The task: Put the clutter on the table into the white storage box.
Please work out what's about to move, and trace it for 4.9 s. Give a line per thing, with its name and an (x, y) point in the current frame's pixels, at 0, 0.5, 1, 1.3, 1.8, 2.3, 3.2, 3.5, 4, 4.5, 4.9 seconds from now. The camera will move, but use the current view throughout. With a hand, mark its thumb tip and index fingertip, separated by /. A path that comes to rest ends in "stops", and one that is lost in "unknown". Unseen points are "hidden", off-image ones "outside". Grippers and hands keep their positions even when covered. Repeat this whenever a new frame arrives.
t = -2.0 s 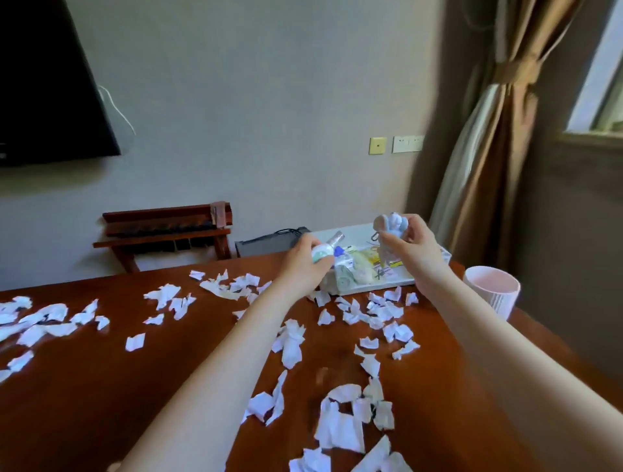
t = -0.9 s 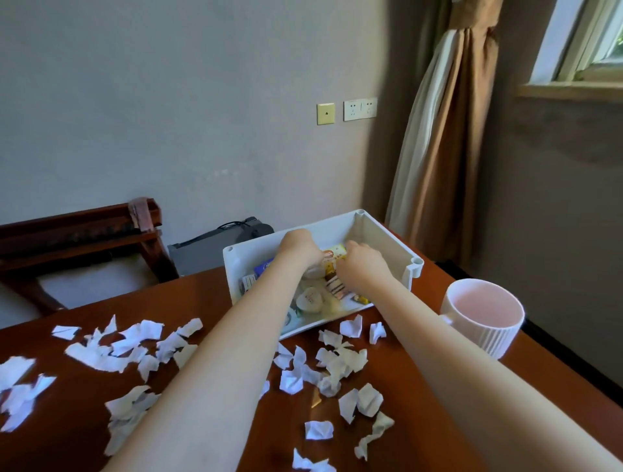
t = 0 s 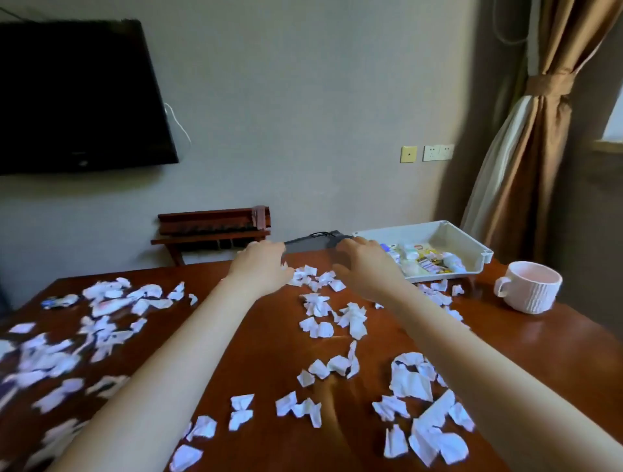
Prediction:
blue and yellow toy car: (60, 302) (60, 302) (58, 301) (66, 303) (73, 301) (135, 289) (383, 262) (398, 242) (418, 233) (426, 244) (421, 246)
pink and white eraser: (110, 307) (111, 312) (113, 318) (110, 321) (121, 297) (202, 279) (432, 263) (436, 242) (425, 257) (428, 259) (429, 260)
left hand: (292, 264)/(283, 251) (113, 320)/(102, 297) (63, 301)/(56, 288) (69, 304)/(61, 291) (73, 300)/(63, 294) (141, 283)/(131, 282) (391, 262)/(377, 262) (400, 243)/(389, 242) (419, 236)/(409, 235) (428, 243)/(415, 236) (411, 226)/(403, 216)
right hand: (336, 261)/(339, 244) (176, 306)/(179, 287) (87, 300)/(97, 289) (92, 305)/(102, 307) (104, 297)/(107, 288) (177, 282)/(186, 274) (432, 259)/(438, 251) (435, 238)/(437, 236) (426, 251)/(433, 250) (437, 259)/(437, 258) (434, 255)/(431, 239)

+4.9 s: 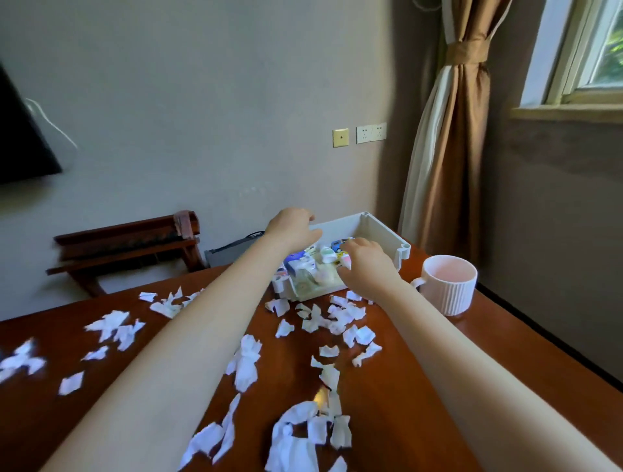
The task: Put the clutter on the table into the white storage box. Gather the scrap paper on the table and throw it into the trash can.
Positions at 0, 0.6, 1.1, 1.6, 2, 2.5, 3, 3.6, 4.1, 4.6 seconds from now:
pile of white paper scraps: (248, 358) (248, 358) (248, 385) (263, 379) (266, 388) (260, 397) (230, 396) (208, 416) (218, 404) (238, 393)
left hand: (317, 229)/(309, 216) (219, 396)/(209, 355) (194, 469)/(191, 418) (216, 374)/(211, 339) (254, 294)/(245, 277) (244, 318)/(245, 304) (143, 358)/(160, 335) outside outside outside/(10, 449)
right hand: (342, 264)/(341, 242) (261, 423)/(273, 371) outside/(259, 424) (256, 385)/(276, 352) (340, 291)/(364, 278) (280, 327)/(292, 307) (183, 356)/(204, 328) outside outside outside/(53, 448)

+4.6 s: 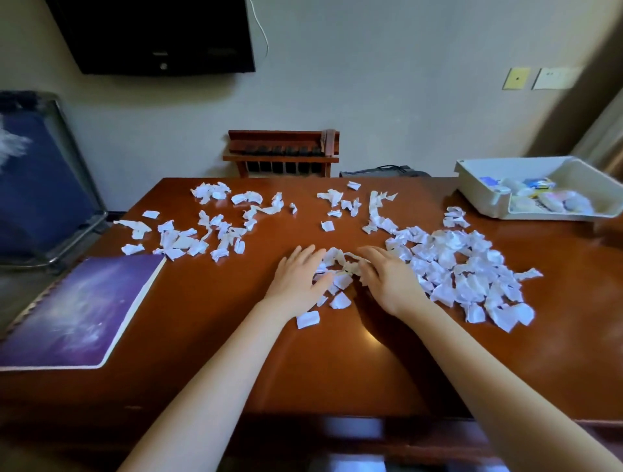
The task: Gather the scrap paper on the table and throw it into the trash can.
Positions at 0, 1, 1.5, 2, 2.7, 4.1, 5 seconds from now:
pile of white paper scraps: (448, 268) (365, 260) (391, 253) (418, 259) (290, 261) (369, 266) (363, 269)
left hand: (330, 267)/(323, 245) (169, 225)/(157, 216) (220, 228)/(216, 221) (272, 230)/(270, 219) (190, 202)/(166, 187) (310, 220)/(311, 212) (349, 200)/(347, 194)
right hand: (360, 260)/(356, 251) (183, 241)/(190, 220) (247, 236)/(249, 221) (289, 225)/(289, 219) (224, 198)/(230, 185) (328, 218)/(318, 217) (360, 198)/(355, 193)

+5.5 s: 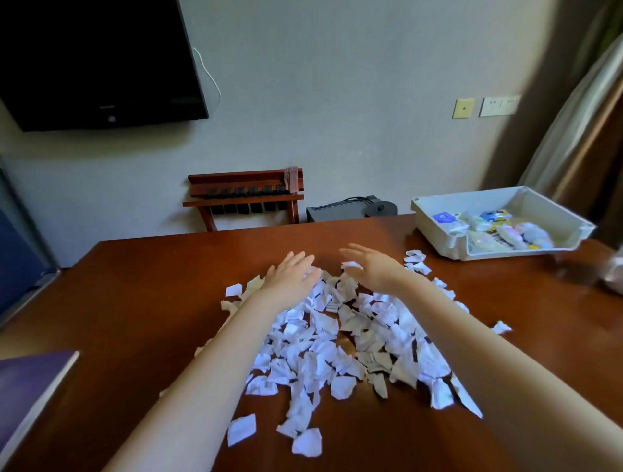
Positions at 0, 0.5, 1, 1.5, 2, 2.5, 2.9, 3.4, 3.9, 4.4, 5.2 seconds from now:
pile of white paper scraps: (336, 331) (333, 301) (327, 289) stops
handful of white paper scraps: hidden hidden (287, 398) (303, 377) (323, 392) (319, 397) (293, 390) (304, 402) (314, 398) (374, 413) outside
handful of white paper scraps: hidden hidden (454, 373) (422, 361) (446, 360) (450, 377) (456, 363) (462, 376) (448, 393) (566, 425) outside
left hand: (318, 267)/(312, 255) (305, 354)/(294, 316) (336, 426)/(308, 369) (345, 391)/(331, 368) (344, 393)/(326, 393) (343, 391)/(323, 407) (307, 379)/(305, 367) (329, 406)/(315, 397) (323, 395)/(315, 403) (391, 394)/(382, 408) outside
right hand: (345, 266)/(339, 249) (375, 348)/(367, 316) (432, 401)/(450, 353) (402, 376)/(418, 359) (439, 357)/(464, 386) (426, 362)/(450, 391) (455, 370)/(440, 359) (438, 366)/(447, 364) (446, 404)/(453, 405) (530, 398)/(537, 412) outside

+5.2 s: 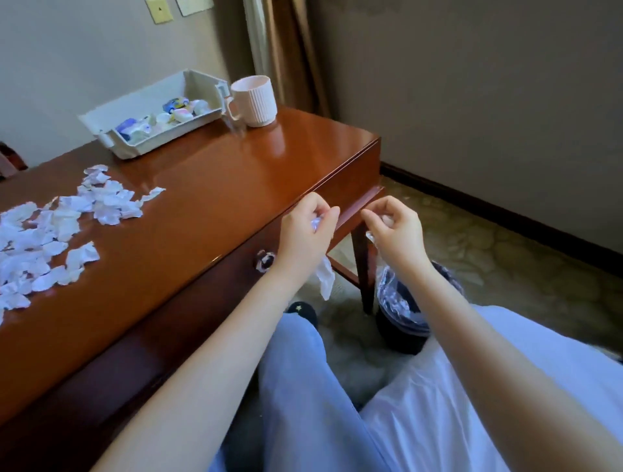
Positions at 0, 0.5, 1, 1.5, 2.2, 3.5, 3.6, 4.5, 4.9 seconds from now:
handful of white paper scraps: (317, 229) (385, 243) (398, 256) (405, 258) (421, 280) hidden hidden hidden hidden
handful of white paper scraps: (384, 222) (429, 253) (426, 275) (416, 293) stops
small wad of white paper scraps: (76, 261) (76, 261) (76, 261) (76, 261) (76, 261) (76, 261) (76, 261) (98, 258) (99, 266)
small wad of white paper scraps: (131, 204) (131, 204) (131, 204) (131, 204) (131, 204) (131, 204) (131, 204) (133, 218) (152, 234)
left hand: (334, 207)/(331, 221) (399, 231)/(393, 236) (408, 246)/(401, 248) (412, 247)/(405, 249) (422, 283)/(420, 266) (323, 195)/(314, 164) (274, 197)/(262, 166) (97, 248)/(83, 222) (90, 262)/(76, 235)
right hand: (364, 208)/(363, 211) (420, 242)/(422, 248) (416, 271)/(423, 272) (422, 280)/(426, 265) (441, 279)/(449, 264) (357, 186)/(365, 155) (315, 187)/(321, 155) (107, 227)/(97, 209) (118, 244)/(118, 213)

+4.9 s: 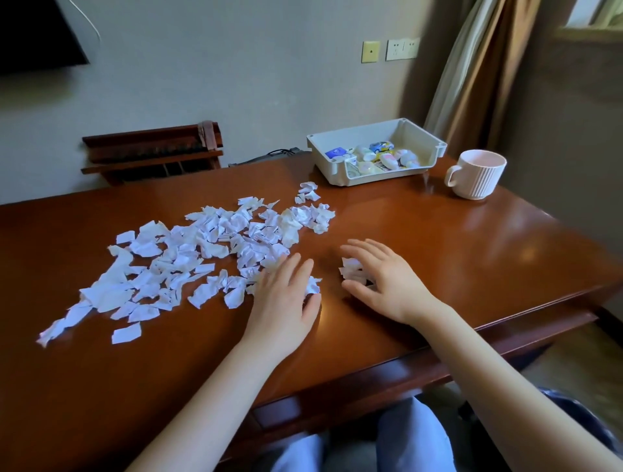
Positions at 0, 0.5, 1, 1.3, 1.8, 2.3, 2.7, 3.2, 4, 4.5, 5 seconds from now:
small wad of white paper scraps: (310, 285) (320, 279) (315, 276) (315, 266) (475, 277) (545, 355) (552, 382) (545, 391) (538, 449) stops
small wad of white paper scraps: (353, 272) (361, 264) (379, 257) (398, 246) (593, 290) outside (590, 416) (540, 429) (547, 445) stops
left hand: (316, 286)/(308, 254) (331, 275)/(321, 256) (327, 268)/(313, 278) (329, 258)/(320, 270) (524, 280)/(511, 299) (600, 363)/(591, 370) (603, 380)/(584, 376) (585, 384)/(575, 383) (596, 420)/(586, 403) outside/(617, 371) outside/(615, 307)
right hand: (343, 279)/(341, 246) (346, 261)/(349, 258) (360, 250)/(373, 259) (378, 233)/(390, 253) (588, 267)/(590, 295) outside (606, 390)/(619, 411) (562, 415)/(572, 411) outside outside outside

